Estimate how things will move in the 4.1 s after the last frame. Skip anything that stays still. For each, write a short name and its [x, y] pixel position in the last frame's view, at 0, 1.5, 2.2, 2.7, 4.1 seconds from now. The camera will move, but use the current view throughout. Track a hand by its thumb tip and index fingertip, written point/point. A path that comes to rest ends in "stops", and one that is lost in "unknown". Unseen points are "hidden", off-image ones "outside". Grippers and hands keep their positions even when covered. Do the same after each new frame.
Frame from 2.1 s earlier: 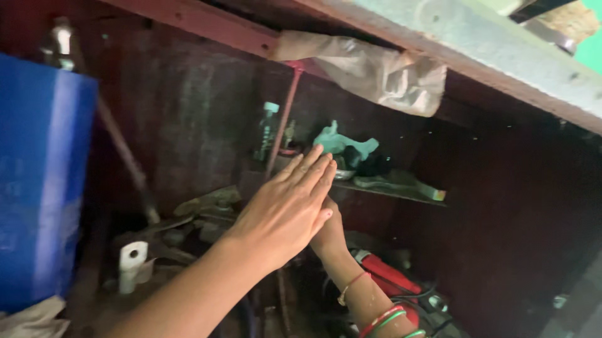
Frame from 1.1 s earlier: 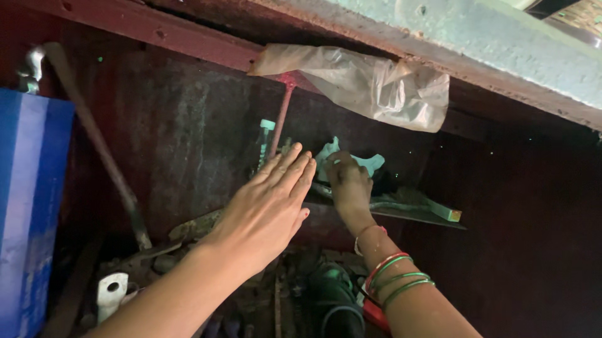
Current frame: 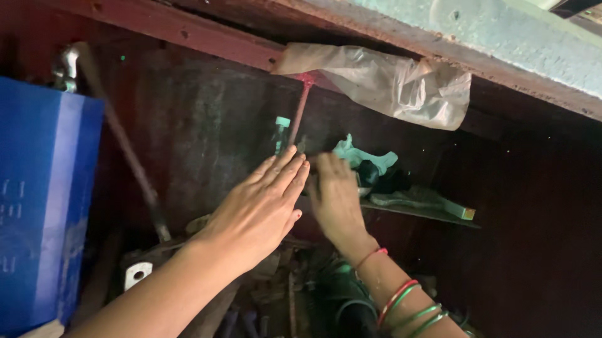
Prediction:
grey pipe elbow fitting: hidden [334, 182] [324, 174] [318, 169] [318, 169]
left hand: [298, 211]/[301, 163] [302, 231]/[306, 175] [311, 206]/[314, 156] [294, 201]/[296, 155] [217, 226]/[221, 174]
right hand: [312, 181]/[317, 164] [327, 186]/[328, 178] [343, 151]/[345, 143] [325, 165]/[332, 151] [195, 256]/[205, 248]

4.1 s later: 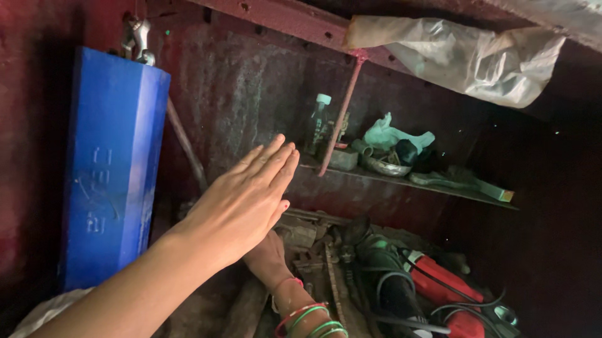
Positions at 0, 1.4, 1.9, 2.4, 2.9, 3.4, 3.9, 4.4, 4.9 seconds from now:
dark flat metal tool with curved tip: hidden [463, 158] [470, 146] [449, 149] [445, 158] [446, 164] stops
left hand: [285, 202]/[290, 152] [457, 215]/[455, 166] [440, 187]/[440, 142] [417, 184]/[412, 142] [409, 190]/[409, 149] [408, 193]/[407, 153] [376, 189]/[375, 147] [318, 200]/[315, 152] [260, 213]/[255, 159]
right hand: [240, 234]/[247, 227] [442, 187]/[457, 182] [449, 173]/[466, 165] [433, 163]/[459, 157] [449, 161]/[469, 155] [439, 176]/[468, 158] [443, 163]/[469, 141] [295, 214]/[297, 190] [214, 274]/[215, 244]

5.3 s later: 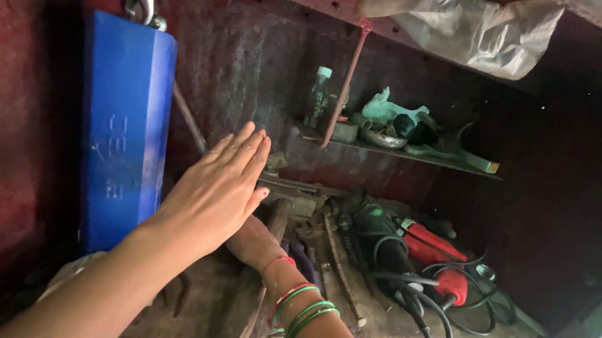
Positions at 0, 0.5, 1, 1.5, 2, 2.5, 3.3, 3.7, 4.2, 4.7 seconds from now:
small off-white pipe coupling: hidden hidden [227, 236] [236, 240] hidden hidden [303, 220] stops
left hand: [265, 190]/[261, 139] [275, 166]/[273, 119] [286, 167]/[283, 123] [298, 173]/[296, 131] [307, 168]/[307, 124] [296, 170]/[297, 124] [279, 174]/[281, 130] [275, 174]/[278, 128] [261, 166]/[263, 116] [218, 102]/[221, 37]
right hand: [222, 226]/[220, 214] [219, 230]/[220, 204] [223, 223]/[221, 203] [236, 229]/[234, 211] [289, 203]/[291, 181] [262, 201]/[264, 184] [202, 228]/[198, 210] [225, 229]/[223, 217] [244, 191]/[239, 183] [263, 69]/[274, 60]

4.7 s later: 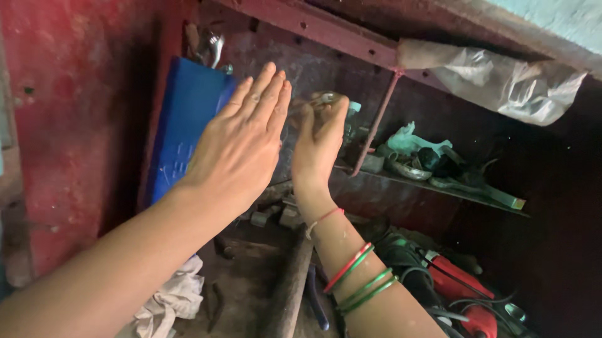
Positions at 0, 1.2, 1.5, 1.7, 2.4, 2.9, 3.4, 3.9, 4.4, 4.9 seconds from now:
left hand: [271, 135]/[279, 81] [255, 123]/[257, 54] [269, 173]/[281, 125] [269, 174]/[279, 129] [277, 187]/[285, 146] [285, 191]/[294, 151] [292, 189]/[302, 149] [283, 190]/[294, 152] [299, 197]/[308, 159] [354, 200]/[352, 156]
right hand: [307, 105]/[317, 98] [266, 87]/[270, 73] [228, 234]/[229, 214] [229, 252]/[234, 235] [225, 236]/[223, 228] [220, 232]/[222, 219] [254, 218]/[259, 205] [252, 224]/[258, 206] [250, 236]/[249, 229] [326, 206]/[325, 201]

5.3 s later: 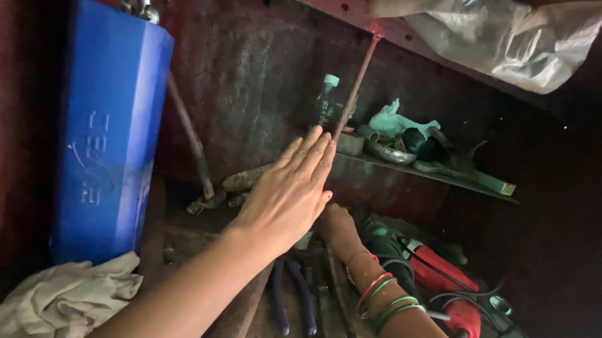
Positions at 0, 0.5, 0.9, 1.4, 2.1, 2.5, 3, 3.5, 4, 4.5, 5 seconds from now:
hammer with long thin wooden handle: [184, 117] [184, 117] [184, 117] [180, 98] [197, 78] [246, 73] [251, 74] [253, 80] [241, 81] [222, 67] [176, 50]
left hand: [331, 190]/[328, 140] [323, 197]/[320, 151] [300, 181]/[299, 132] [242, 158]/[240, 108] [214, 163]/[211, 113] [241, 167]/[243, 107] [274, 173]/[280, 94] [250, 166]/[257, 86] [268, 149]/[271, 86] [287, 111]/[302, 40] [231, 97]/[265, 7]
right hand: [314, 220]/[320, 215] [311, 235]/[307, 219] [261, 200]/[259, 187] [215, 175]/[216, 166] [205, 176]/[203, 165] [228, 168]/[221, 164] [274, 172]/[271, 143] [213, 127]/[217, 115] [228, 112]/[234, 102] [244, 79]/[250, 66] [228, 75]/[235, 60]

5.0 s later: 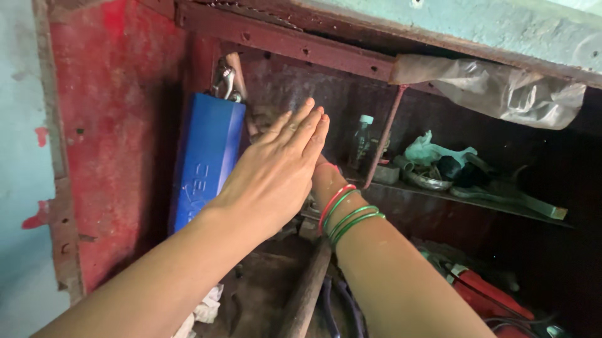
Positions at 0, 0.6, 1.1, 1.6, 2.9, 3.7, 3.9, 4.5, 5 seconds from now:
hammer with long thin wooden handle: [250, 124] [196, 76] [255, 133] [263, 91] [294, 153] [307, 91] [327, 118] [303, 199] [272, 303]
left hand: [301, 166]/[318, 114] [274, 164]/[292, 113] [280, 162]/[274, 109] [280, 163]/[272, 107] [287, 149]/[282, 93] [295, 154]/[287, 106] [301, 158]/[295, 112] [321, 191]/[312, 136] [314, 224]/[308, 170]
right hand: [283, 132]/[287, 119] [248, 150]/[251, 136] [253, 146]/[256, 131] [257, 146]/[264, 128] [295, 72]/[304, 73] [311, 84]/[292, 87] [318, 106]/[309, 114] [290, 207]/[294, 192] [257, 273]/[256, 254]

